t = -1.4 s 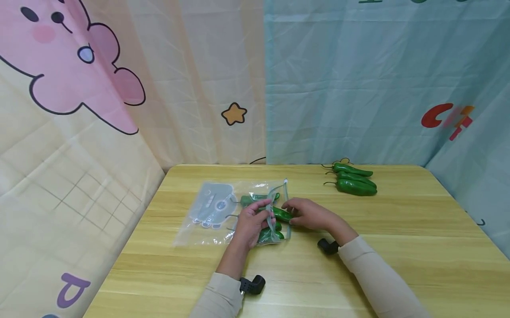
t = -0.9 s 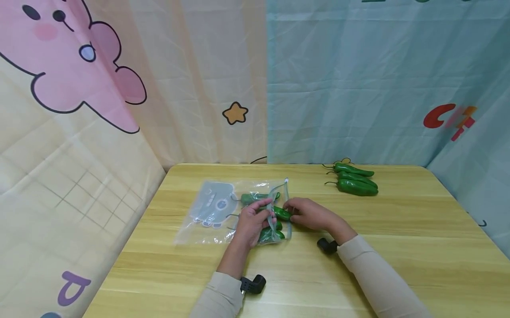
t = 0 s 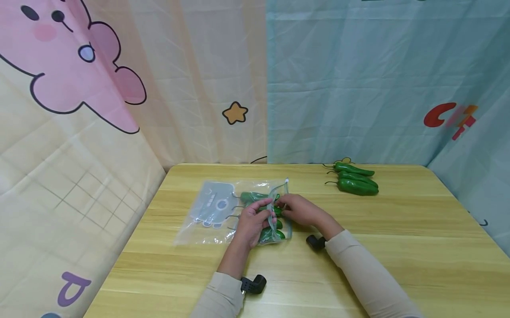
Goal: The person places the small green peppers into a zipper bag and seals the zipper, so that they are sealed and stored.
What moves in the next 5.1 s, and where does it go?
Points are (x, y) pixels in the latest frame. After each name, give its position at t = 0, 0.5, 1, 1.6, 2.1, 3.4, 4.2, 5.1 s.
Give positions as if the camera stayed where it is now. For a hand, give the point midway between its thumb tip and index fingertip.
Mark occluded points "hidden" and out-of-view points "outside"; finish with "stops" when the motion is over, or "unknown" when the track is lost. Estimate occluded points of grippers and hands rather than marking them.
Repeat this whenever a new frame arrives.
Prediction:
small green pepper: (358, 187) (358, 187) (358, 187) (358, 187) (358, 187) (358, 191) (352, 197) (336, 204)
right hand: (277, 211) (276, 211) (290, 203) (329, 195) (353, 187) (361, 193) (356, 200) (342, 208)

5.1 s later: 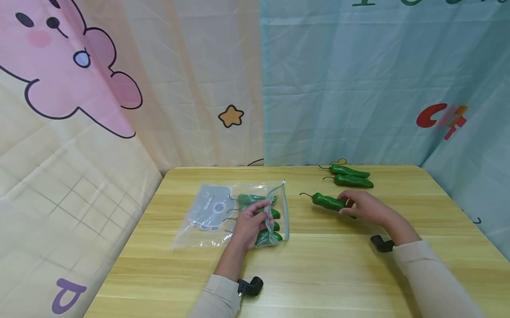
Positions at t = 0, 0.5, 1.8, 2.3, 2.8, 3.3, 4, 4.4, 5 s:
small green pepper: (331, 204) (319, 215) (300, 232) (296, 230) (294, 229) (293, 228) (293, 227) (287, 226) (285, 225)
right hand: (338, 209) (325, 219) (305, 234) (301, 233) (298, 232) (295, 231) (297, 230) (290, 229) (290, 226)

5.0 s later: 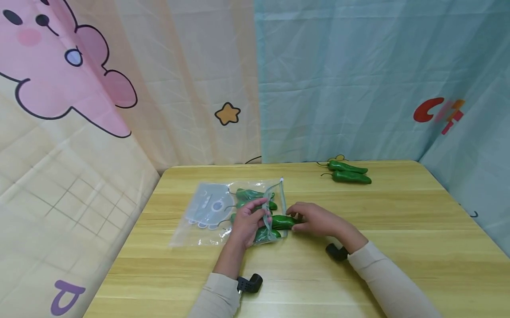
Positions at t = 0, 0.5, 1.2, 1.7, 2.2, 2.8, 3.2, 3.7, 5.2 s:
small green pepper: (283, 223) (283, 223) (275, 221) (268, 220) (268, 220) (266, 221) (261, 219) stops
right hand: (288, 224) (295, 226) (285, 225) (277, 224) (278, 224) (279, 225) (275, 224) (274, 223) (331, 184)

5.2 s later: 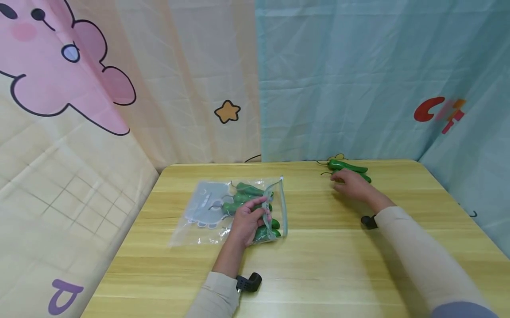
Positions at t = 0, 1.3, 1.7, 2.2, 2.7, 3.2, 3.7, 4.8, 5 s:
small green pepper: (352, 177) (351, 176) (351, 176) (351, 176) (352, 176) (352, 177) (352, 177) (349, 191) (345, 194)
right hand: (331, 183) (353, 175) (355, 176) (356, 177) (358, 177) (359, 178) (361, 179) (359, 196) (356, 198)

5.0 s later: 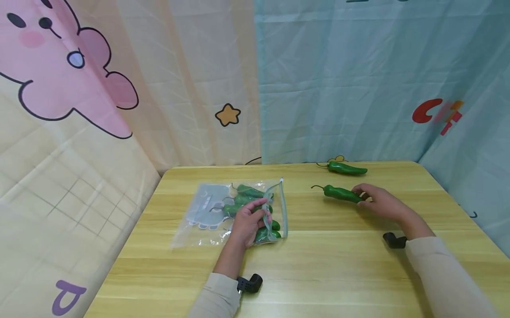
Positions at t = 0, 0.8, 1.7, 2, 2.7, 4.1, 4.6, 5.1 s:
small green pepper: (343, 194) (326, 209) (310, 226) (304, 226) (297, 226) (275, 222) (268, 220) (267, 220)
right hand: (355, 199) (339, 212) (320, 228) (315, 228) (306, 229) (283, 226) (277, 226) (274, 225)

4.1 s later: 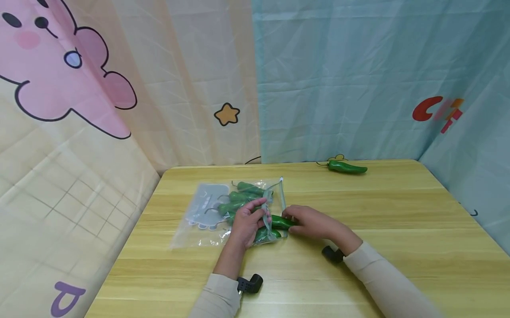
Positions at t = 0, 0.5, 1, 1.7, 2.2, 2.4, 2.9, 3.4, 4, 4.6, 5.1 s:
small green pepper: (275, 222) (268, 220) (266, 219) (268, 220) (263, 219) (260, 218) (257, 218) hidden hidden hidden hidden
right hand: (283, 226) (277, 226) (274, 225) (284, 225) (277, 224) (276, 224) (273, 225) (280, 211) (299, 193) (331, 176) (349, 168)

